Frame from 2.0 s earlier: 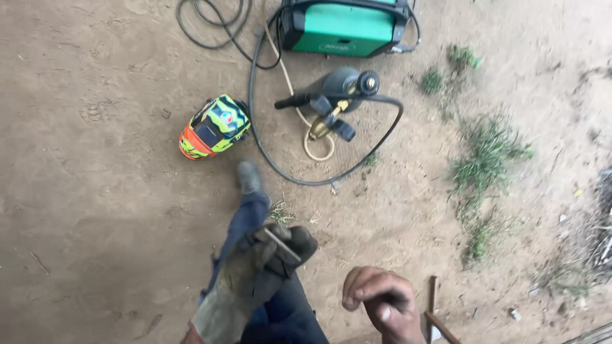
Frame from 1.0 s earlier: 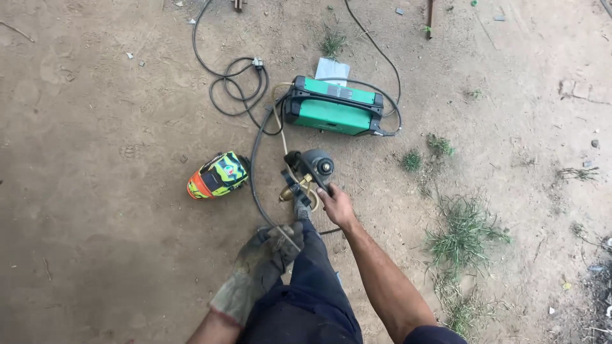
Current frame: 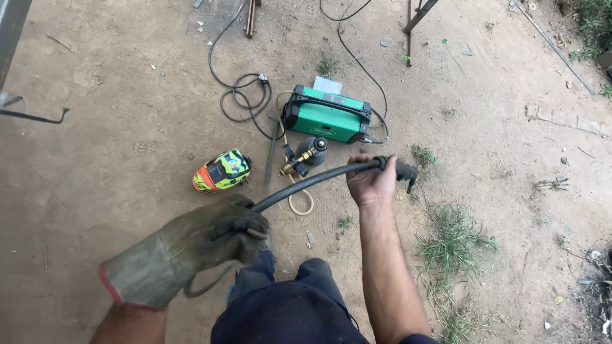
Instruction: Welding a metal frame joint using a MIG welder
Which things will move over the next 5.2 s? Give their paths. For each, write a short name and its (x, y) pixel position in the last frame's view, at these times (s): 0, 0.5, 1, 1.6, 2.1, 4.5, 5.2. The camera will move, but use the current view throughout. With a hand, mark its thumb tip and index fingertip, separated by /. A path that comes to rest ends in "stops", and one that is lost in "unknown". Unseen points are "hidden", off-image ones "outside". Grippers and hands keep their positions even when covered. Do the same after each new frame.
black MIG welding torch with cable: (402, 171) (456, 158) (524, 180) outside outside outside outside
small flat metal plate: (256, 232) (281, 263) (262, 197) (466, 241) (560, 261) outside outside
left hand: (233, 211)/(236, 215) (255, 258)/(264, 240) (246, 189)/(258, 191) outside (575, 266)/(557, 262) outside outside
right hand: (398, 156)/(369, 152) (466, 165)/(448, 171) (505, 179)/(495, 189) (604, 287)/(581, 285) outside outside outside

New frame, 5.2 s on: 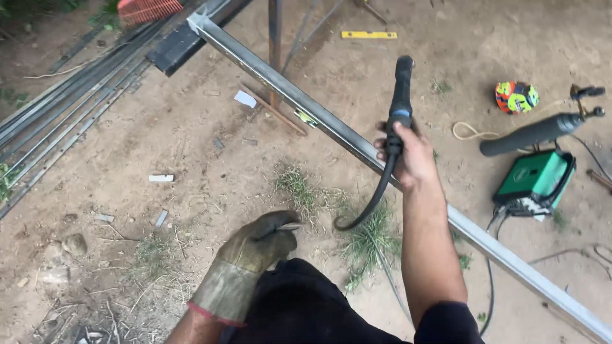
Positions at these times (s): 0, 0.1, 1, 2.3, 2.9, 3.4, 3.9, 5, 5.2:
black MIG welding torch with cable: (402, 94) (402, 88) (390, 134) stops
small flat metal plate: (289, 226) (293, 216) hidden (311, 123) (310, 119) (312, 123) (314, 106) (310, 124) (310, 125)
left hand: (299, 241)/(299, 215) (292, 220)/(294, 201) (291, 125)/(286, 112) (305, 128)/(305, 128) (302, 118)/(300, 118) (301, 103)/(312, 78) (305, 111)/(316, 90) (310, 100)/(313, 97) (309, 99)/(313, 98)
right hand: (396, 125)/(394, 123) (397, 109)/(400, 107) (324, 123)/(326, 117) (316, 126)/(320, 113) (314, 126)/(318, 119) (313, 127)/(320, 120) (311, 146)/(320, 143) (311, 139)/(308, 148) (311, 140)/(308, 148)

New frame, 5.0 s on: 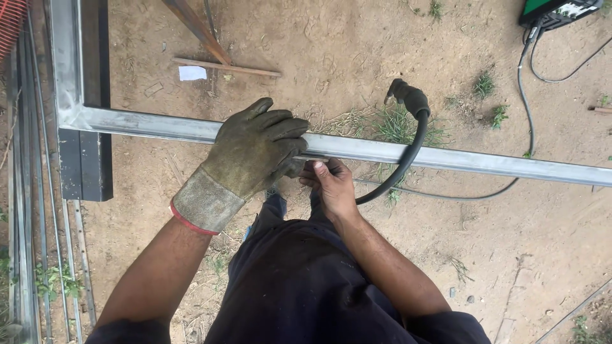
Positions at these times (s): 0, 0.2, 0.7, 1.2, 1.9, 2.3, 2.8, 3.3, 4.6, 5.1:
black MIG welding torch with cable: (406, 95) (406, 95) (406, 95) (406, 95) (406, 95) (406, 95) (406, 95) (406, 99) (410, 231) hidden
left hand: (301, 154)/(301, 144) (299, 154)/(301, 147) (303, 161)/(312, 144) (306, 167)/(318, 142) (307, 160)/(316, 136) (306, 161)/(318, 131) (304, 164)/(316, 134) (301, 165)/(315, 139) (312, 175)/(316, 143) (305, 160)/(316, 143)
right hand: (315, 159)/(317, 167) (315, 159)/(315, 165) (316, 158)/(315, 163) (315, 160)/(314, 165) (314, 164)/(313, 167) (318, 163)/(320, 154) (332, 157)/(335, 151) (408, 91)/(433, 85) (393, 254)/(402, 232) unknown

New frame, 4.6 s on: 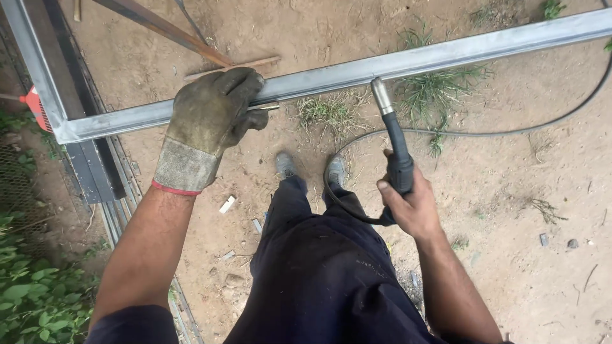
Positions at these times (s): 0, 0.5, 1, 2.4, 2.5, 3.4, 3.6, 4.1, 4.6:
black MIG welding torch with cable: (399, 153) hidden hidden (323, 149) (323, 149) (324, 148) (324, 147) (331, 147) (322, 154)
left hand: (265, 119)/(257, 84) (253, 106)/(253, 83) (240, 115)/(246, 103) (257, 117)/(253, 84) (257, 117)/(253, 84) (255, 118)/(252, 86) (264, 123)/(255, 88) (255, 120)/(255, 85) (256, 119)/(257, 84)

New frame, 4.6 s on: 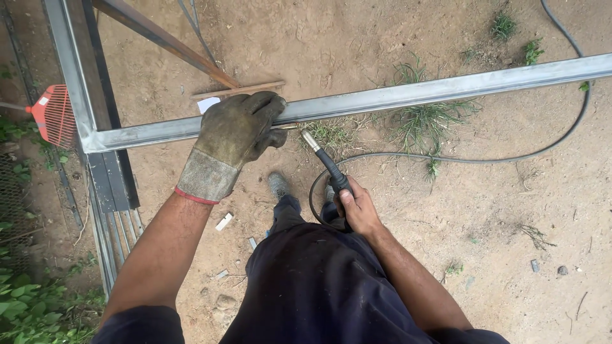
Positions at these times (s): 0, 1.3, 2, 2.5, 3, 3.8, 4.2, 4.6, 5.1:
black MIG welding torch with cable: (333, 172) (340, 173) (329, 166) (331, 165) (332, 203) (325, 168) stops
left hand: (277, 137)/(280, 106) (285, 142)/(278, 109) (283, 138)/(281, 107) (282, 139)/(279, 110) (287, 142)/(279, 111) stops
right hand: (342, 189)/(334, 192) (348, 193)/(338, 192) (337, 185)/(331, 186) (342, 185)/(333, 186) (331, 225)/(336, 192) (333, 189)/(329, 175) (334, 187)/(329, 175) stops

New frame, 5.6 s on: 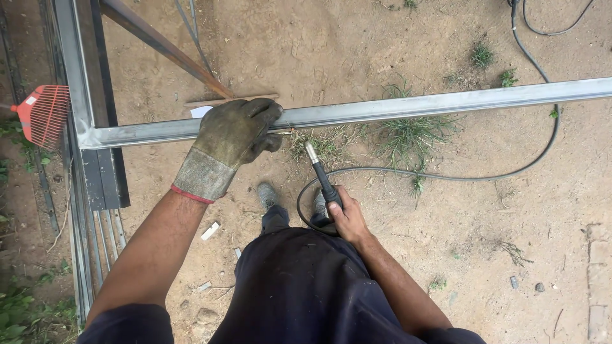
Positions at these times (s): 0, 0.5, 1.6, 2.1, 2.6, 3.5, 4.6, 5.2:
black MIG welding torch with cable: (324, 182) (321, 184) (243, 176) (239, 177) stops
left hand: (280, 143)/(277, 114) (280, 145)/(279, 112) (204, 127)/(219, 105) (213, 119)/(229, 105) (243, 151)/(259, 117) (234, 151)/(248, 116) (245, 146)/(264, 109) (241, 148)/(256, 108)
right hand: (332, 204)/(326, 193) (324, 206)/(317, 194) (233, 194)/(244, 180) (225, 193)/(240, 181) stops

